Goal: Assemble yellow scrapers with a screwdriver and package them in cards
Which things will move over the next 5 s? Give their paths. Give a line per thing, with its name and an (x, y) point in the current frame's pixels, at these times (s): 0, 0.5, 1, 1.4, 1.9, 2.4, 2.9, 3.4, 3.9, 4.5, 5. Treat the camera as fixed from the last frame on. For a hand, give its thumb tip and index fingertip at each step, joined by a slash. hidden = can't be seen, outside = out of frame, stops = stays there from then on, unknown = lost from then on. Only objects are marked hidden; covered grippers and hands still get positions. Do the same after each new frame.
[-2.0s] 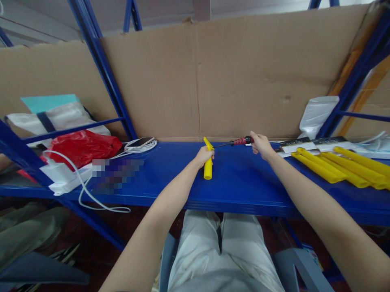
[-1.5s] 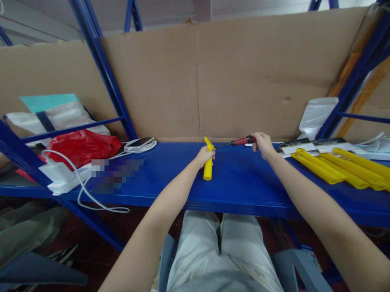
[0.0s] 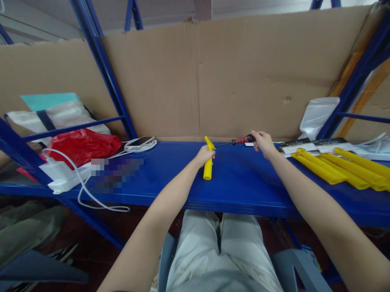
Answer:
yellow plastic scraper: (209, 161) (209, 160) (209, 160) (210, 160) (211, 160) (214, 161) stops
red and black screwdriver: (241, 140) (241, 139) (242, 141) (244, 141) (231, 149) (224, 156) stops
left hand: (214, 155)/(216, 150) (214, 155)/(216, 150) (214, 155)/(217, 150) (214, 155)/(217, 151) (215, 154)/(218, 149) (221, 157)/(223, 152) (224, 158)/(226, 153) stops
right hand: (249, 130)/(253, 136) (251, 132)/(253, 135) (252, 133)/(253, 136) (256, 135)/(256, 136) (240, 143)/(240, 146) (227, 150)/(226, 149) (230, 148)/(229, 149) (230, 150)/(229, 151) (232, 149)/(230, 150) (263, 152)/(262, 150) (262, 149)/(261, 150)

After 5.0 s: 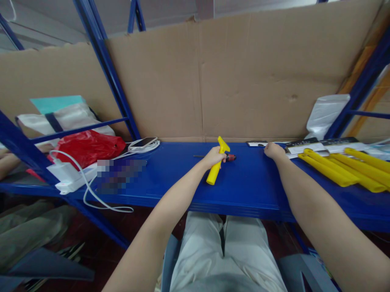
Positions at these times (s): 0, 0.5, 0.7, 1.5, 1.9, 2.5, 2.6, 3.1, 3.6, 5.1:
yellow plastic scraper: (218, 163) (218, 161) (216, 158) (214, 158) (214, 159) (211, 159) stops
red and black screwdriver: (228, 157) (228, 157) (228, 157) (228, 157) (228, 157) (228, 157) (228, 157) (227, 153) (245, 138) (244, 139)
left hand: (225, 159)/(228, 155) (228, 154)/(228, 151) (228, 149)/(227, 147) (221, 151)/(221, 145) (222, 153)/(222, 147) (218, 153)/(215, 145) (218, 153)/(214, 144) (217, 153)/(210, 145) (218, 155)/(211, 146) (218, 156)/(215, 147)
right hand: (267, 149)/(265, 150) (248, 134)/(243, 138) (235, 134)/(225, 139) (266, 137)/(257, 140) (272, 139)/(263, 140) (245, 143)/(245, 144) (232, 156)/(233, 153) (236, 148)/(239, 151) (256, 130)/(259, 133) (257, 130)/(261, 134)

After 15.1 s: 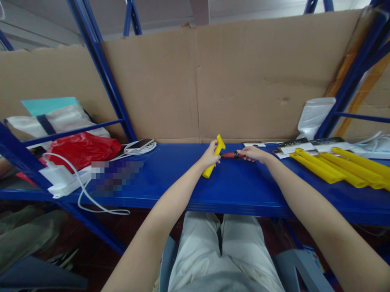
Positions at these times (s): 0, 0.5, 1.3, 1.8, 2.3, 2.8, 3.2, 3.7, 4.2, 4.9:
left hand: (219, 158)/(220, 141) (222, 161)/(228, 143) (221, 161)/(228, 143) (223, 161)/(229, 143) (225, 160)/(228, 143) (225, 160)/(228, 144) (225, 161)/(228, 145) (225, 162)/(228, 146) (225, 161)/(226, 145) (218, 154)/(212, 140)
right hand: (235, 151)/(241, 154) (229, 145)/(229, 145) (230, 144)/(230, 144) (231, 144)/(230, 145) (229, 145)/(232, 145) (229, 143)/(231, 144) (229, 144)/(229, 145) (228, 144)/(229, 145) (230, 148)/(231, 148) (234, 142)/(238, 146)

